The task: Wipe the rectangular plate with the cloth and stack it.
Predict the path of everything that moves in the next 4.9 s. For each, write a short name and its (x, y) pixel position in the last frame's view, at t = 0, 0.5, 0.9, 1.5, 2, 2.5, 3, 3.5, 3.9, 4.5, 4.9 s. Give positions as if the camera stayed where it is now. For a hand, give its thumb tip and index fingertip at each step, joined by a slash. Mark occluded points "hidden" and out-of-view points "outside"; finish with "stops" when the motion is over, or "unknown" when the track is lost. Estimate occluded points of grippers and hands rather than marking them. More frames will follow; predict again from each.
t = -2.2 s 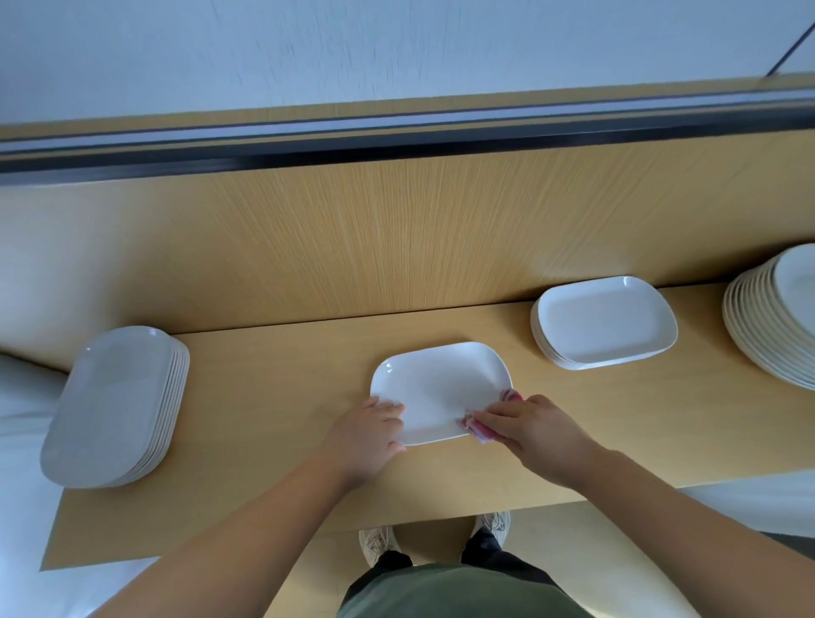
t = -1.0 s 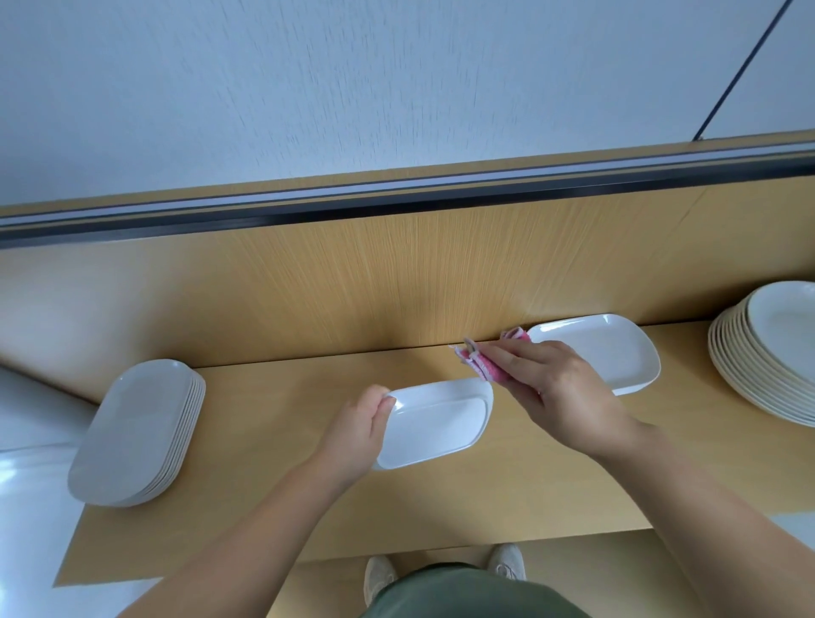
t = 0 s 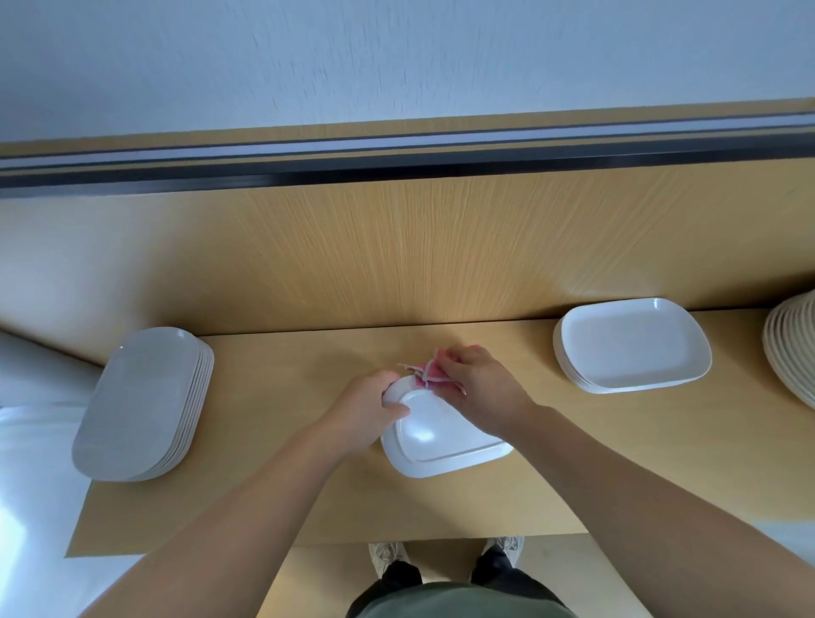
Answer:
pink cloth: (436, 372) (437, 387) (429, 389) (475, 387) (480, 390) (485, 373) (499, 398) (490, 445) (488, 423) (478, 368) (470, 390)
white rectangular plate: (446, 427) (440, 425) (447, 419) (443, 424) (447, 421) (456, 419) (462, 426) (466, 406) stops
left hand: (405, 406)/(410, 389) (399, 404)/(404, 388) (401, 405)/(404, 387) (400, 411)/(399, 396) (408, 440)/(412, 389) (421, 466)/(419, 394) (442, 480)/(437, 399) (443, 458)/(431, 380) (446, 458)/(429, 381) stops
right hand: (433, 384)/(433, 379) (447, 409)/(431, 389) (424, 408)/(414, 375) (482, 404)/(481, 358) (475, 406)/(482, 355) (479, 389)/(478, 348) (491, 413)/(489, 377) (478, 470)/(473, 429) (483, 438)/(473, 394) (469, 379)/(466, 344) (463, 411)/(450, 374)

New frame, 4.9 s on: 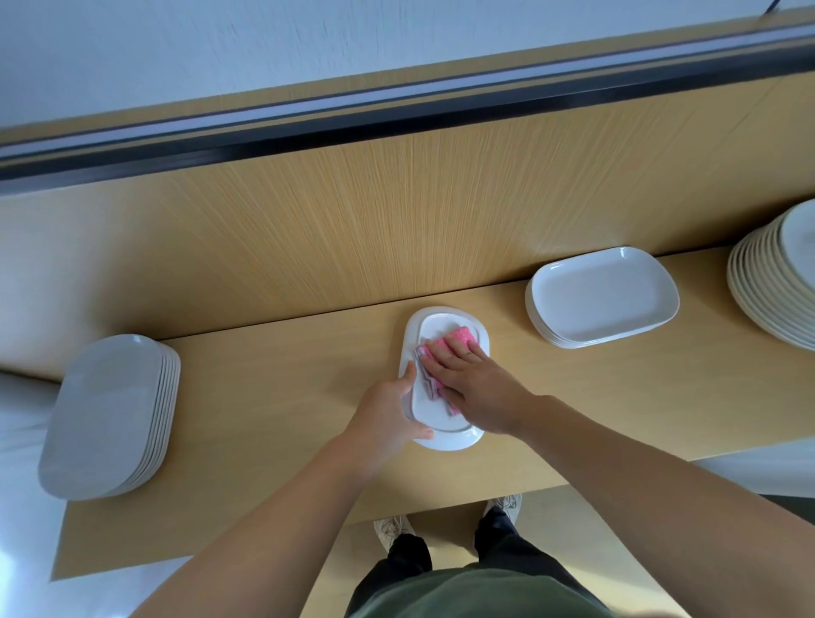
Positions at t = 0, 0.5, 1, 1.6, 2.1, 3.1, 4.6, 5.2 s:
pink cloth: (446, 361) (455, 408) (489, 396) (494, 337) (365, 368) (188, 400) (660, 319) (692, 295)
white rectangular plate: (444, 378) (449, 381) (458, 367) (425, 360) (274, 392) (80, 422) (96, 416) (96, 416)
white rectangular plate: (604, 294) (604, 294) (604, 294) (604, 294) (604, 294) (604, 294) (604, 294) (584, 300)
left hand: (433, 433)/(409, 357) (440, 436)/(410, 359) (440, 417)/(429, 343) (403, 375)/(408, 371) (233, 432)/(243, 418) (103, 472)/(110, 469) (530, 309)/(524, 322) (533, 292)/(528, 309)
right hand: (440, 382)/(424, 348) (460, 442)/(430, 413) (509, 414)/(470, 389) (520, 351)/(480, 333) (402, 368)/(342, 361) (244, 395)/(141, 411) (685, 344)/(665, 296) (715, 316)/(688, 277)

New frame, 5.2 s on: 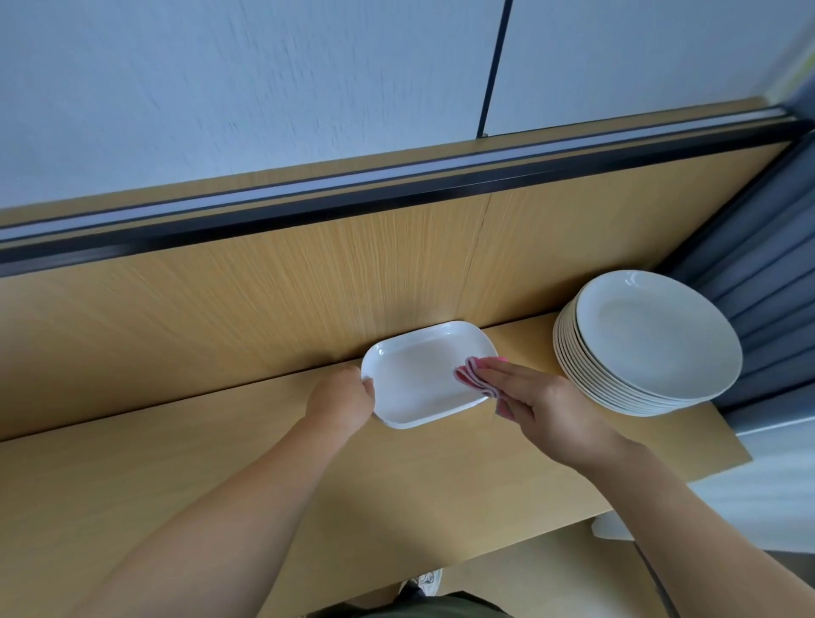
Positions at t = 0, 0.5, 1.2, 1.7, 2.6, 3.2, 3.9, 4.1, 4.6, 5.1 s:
pink cloth: (483, 378) (471, 376) (307, 424) (245, 453) (241, 458) (201, 468) (189, 513) (216, 519) (238, 478) (240, 459)
white rectangular plate: (429, 373) (409, 375) (282, 454) (267, 477) (273, 481) (274, 471) (278, 472) (276, 473) stops
left hand: (364, 373)/(357, 392) (338, 374)/(346, 386) (166, 477)/(175, 493) (142, 504)/(149, 524) (165, 550)/(157, 470) (158, 538)/(160, 471) (158, 528)/(173, 462) (157, 533)/(174, 463) (161, 560)/(174, 533) (173, 544)/(185, 541)
right hand: (508, 397)/(474, 362) (496, 391)/(463, 357) (340, 436)/(289, 403) (279, 472)/(229, 436) (213, 492)/(234, 434) (178, 518)/(173, 455) (149, 575)/(158, 524) (189, 575)/(190, 541) (211, 534)/(216, 503) (239, 498)/(225, 462)

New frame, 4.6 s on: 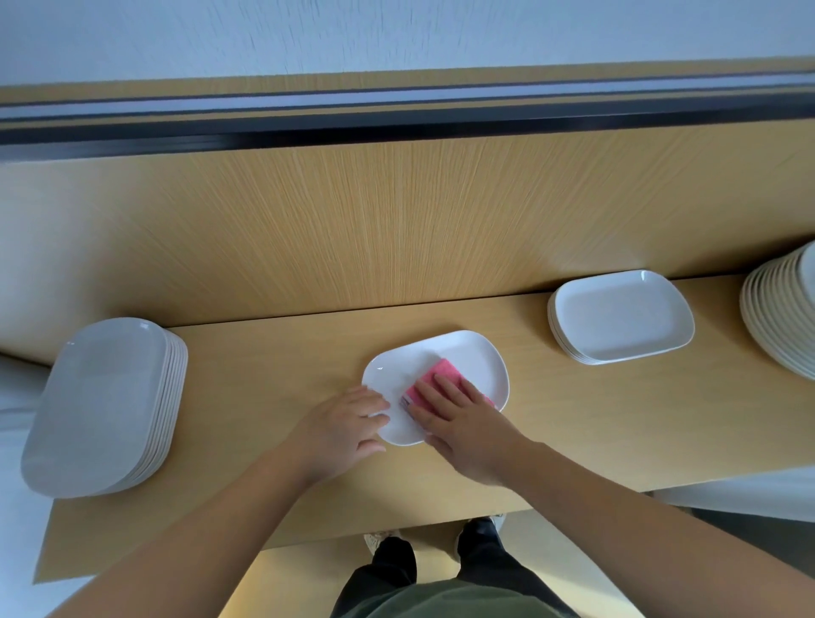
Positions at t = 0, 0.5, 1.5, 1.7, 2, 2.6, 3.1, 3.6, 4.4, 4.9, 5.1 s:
pink cloth: (439, 386) (448, 368) (509, 394) (530, 365) (560, 329) (526, 353) (448, 360) (444, 361) (492, 383) (471, 352) (482, 371)
white rectangular plate: (436, 387) (434, 388) (434, 384) (439, 371) (465, 360) (455, 398) (454, 409) (450, 400) (441, 406) stops
left hand: (386, 444)/(380, 425) (400, 433)/(388, 434) (405, 443)/(404, 435) (412, 420)/(413, 416) (418, 346)/(421, 350) (410, 364)/(412, 376) (411, 398)/(407, 394) (405, 395)/(410, 383) (397, 404)/(394, 384) (415, 457)/(409, 388) (419, 464)/(410, 396)
right hand: (425, 430)/(413, 406) (455, 402)/(428, 370) (507, 401)/(492, 391) (528, 379)/(515, 357) (564, 345)/(549, 316) (527, 370)/(512, 343) (447, 391)/(428, 365) (445, 376)/(422, 344) (485, 402)/(488, 363) (471, 366)/(463, 335) (476, 384)/(477, 350)

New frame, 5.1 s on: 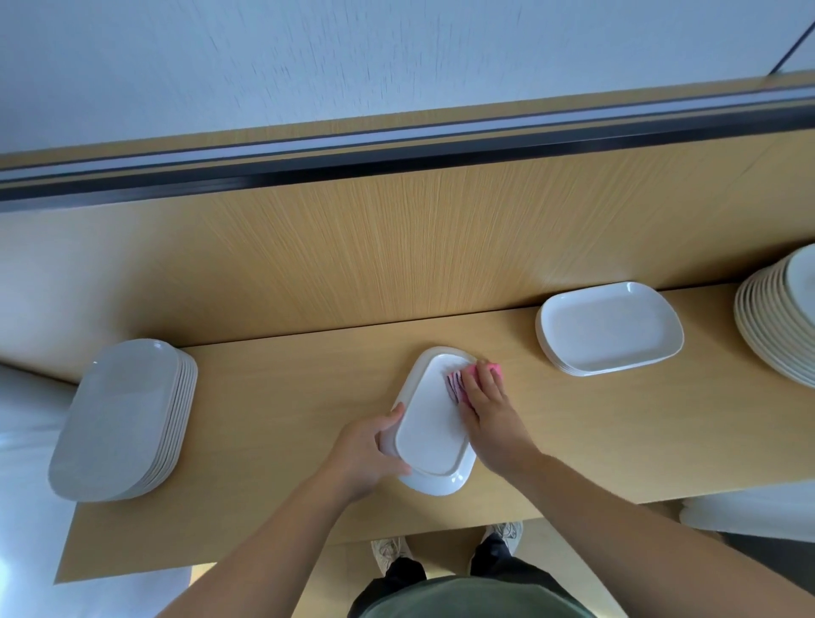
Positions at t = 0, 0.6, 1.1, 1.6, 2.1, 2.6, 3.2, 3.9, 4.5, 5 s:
pink cloth: (470, 384) (468, 405) (464, 402) (456, 362) (447, 358) (446, 413) (474, 414) (480, 348) (275, 386) (217, 406)
white rectangular plate: (436, 419) (442, 400) (443, 401) (441, 402) (442, 400) (444, 395) (447, 392) (398, 360) (123, 420) (87, 435)
left hand: (407, 474)/(401, 409) (420, 454)/(404, 394) (426, 456)/(408, 396) (427, 453)/(406, 395) (423, 454)/(406, 394) (426, 452)/(406, 392) (427, 442)/(413, 373) (370, 386)/(383, 379) (83, 483)/(109, 459) (94, 505)/(106, 474)
right hand: (464, 396)/(465, 363) (461, 423)/(462, 384) (452, 417)/(452, 381) (452, 382)/(449, 347) (434, 382)/(429, 347) (442, 452)/(419, 415) (487, 437)/(464, 416) (501, 359)/(473, 341) (304, 390)/(263, 379) (242, 415)/(205, 402)

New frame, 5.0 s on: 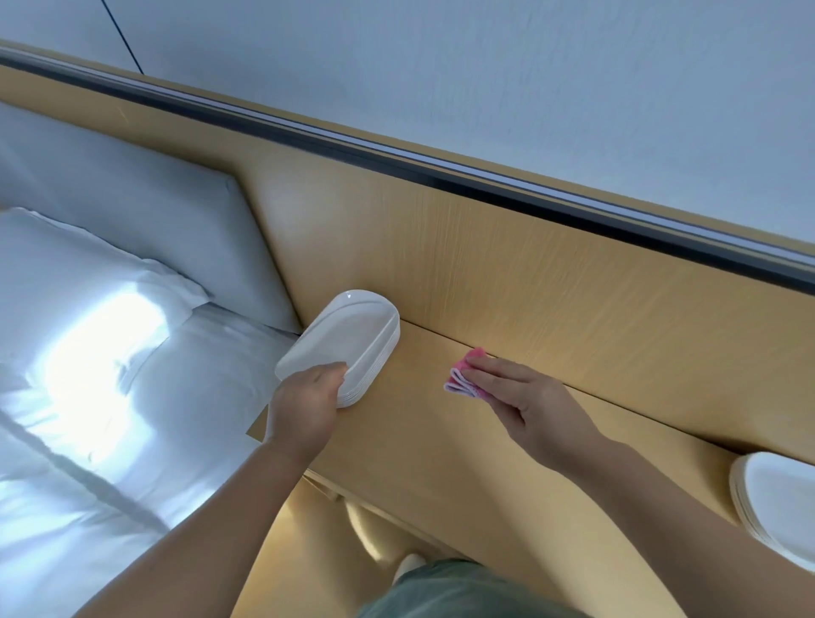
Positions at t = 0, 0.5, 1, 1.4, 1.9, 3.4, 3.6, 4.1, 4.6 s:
pink cloth: (469, 375) (466, 383) (566, 399) (806, 500) outside (718, 449) (689, 442) (634, 434) (621, 449)
white rectangular plate: (784, 503) (784, 503) (784, 503) (784, 503) (779, 516) (574, 477) stops
left hand: (326, 395)/(336, 378) (336, 388)/(352, 372) (447, 378)/(447, 363) (640, 424)/(616, 434) (773, 490)/(739, 484) (529, 435)/(543, 435) (523, 436)/(537, 440) (547, 473)/(538, 414) (539, 481)/(535, 410)
right hand: (484, 392)/(461, 367) (482, 401)/(460, 377) (580, 416)/(559, 389) outside/(793, 484) outside (734, 462)/(708, 434) (704, 460)/(682, 428) (641, 446)/(622, 428) (604, 464)/(603, 428)

